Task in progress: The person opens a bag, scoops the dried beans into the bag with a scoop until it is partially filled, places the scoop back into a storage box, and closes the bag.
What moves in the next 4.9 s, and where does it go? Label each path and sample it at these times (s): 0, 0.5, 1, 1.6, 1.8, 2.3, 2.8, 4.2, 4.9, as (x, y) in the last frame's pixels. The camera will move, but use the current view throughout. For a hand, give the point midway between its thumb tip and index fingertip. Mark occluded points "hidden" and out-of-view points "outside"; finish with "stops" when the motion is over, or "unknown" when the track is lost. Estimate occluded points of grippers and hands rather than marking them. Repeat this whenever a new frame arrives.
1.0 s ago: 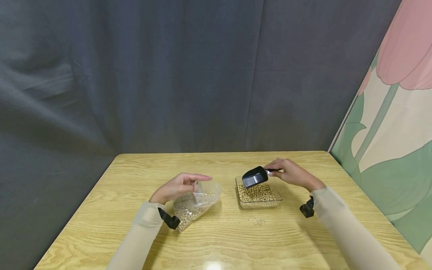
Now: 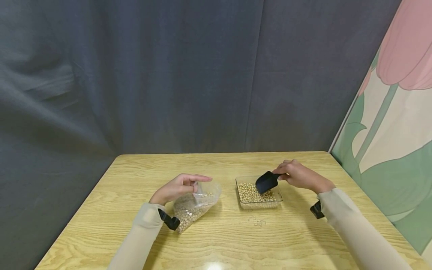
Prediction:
black plastic scoop: (268, 181) (270, 181) (271, 180) (270, 182) (269, 183) (268, 184) (265, 183) (259, 186) (257, 187)
right hand: (281, 175) (282, 175) (283, 175) (281, 176) (281, 175) (281, 176) (277, 178) (271, 183) (268, 184)

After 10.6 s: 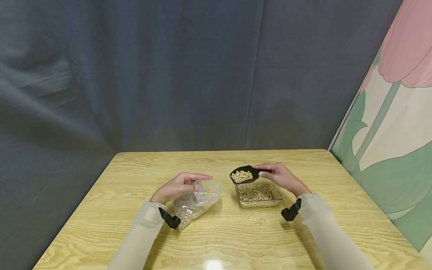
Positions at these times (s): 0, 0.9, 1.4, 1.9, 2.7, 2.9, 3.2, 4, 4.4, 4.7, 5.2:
black plastic scoop: (246, 174) (232, 177) (227, 180) (226, 180) (226, 180) (226, 180) (226, 179) (227, 179) (232, 177) (241, 175) (251, 175)
right hand: (261, 170) (247, 171) (242, 173) (240, 174) (240, 174) (239, 173) (239, 173) (240, 172) (247, 171) (255, 171) (267, 171)

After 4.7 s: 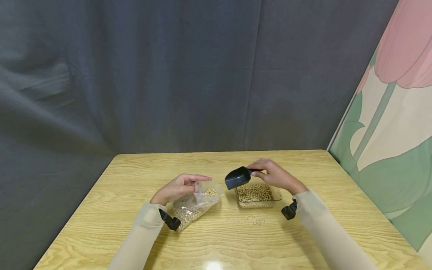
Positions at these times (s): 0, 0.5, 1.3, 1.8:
black plastic scoop: (240, 176) (249, 176) (262, 182) (269, 184)
right hand: (254, 171) (265, 172) (277, 178) (281, 177)

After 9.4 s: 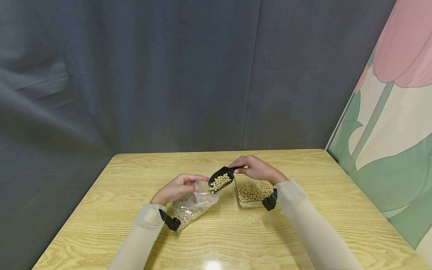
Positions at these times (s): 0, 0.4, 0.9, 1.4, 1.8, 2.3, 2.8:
black plastic scoop: (223, 178) (221, 178) (221, 178) (226, 175) (235, 174) (246, 175) (254, 180)
right hand: (236, 170) (233, 170) (233, 170) (240, 168) (249, 167) (260, 169) (267, 173)

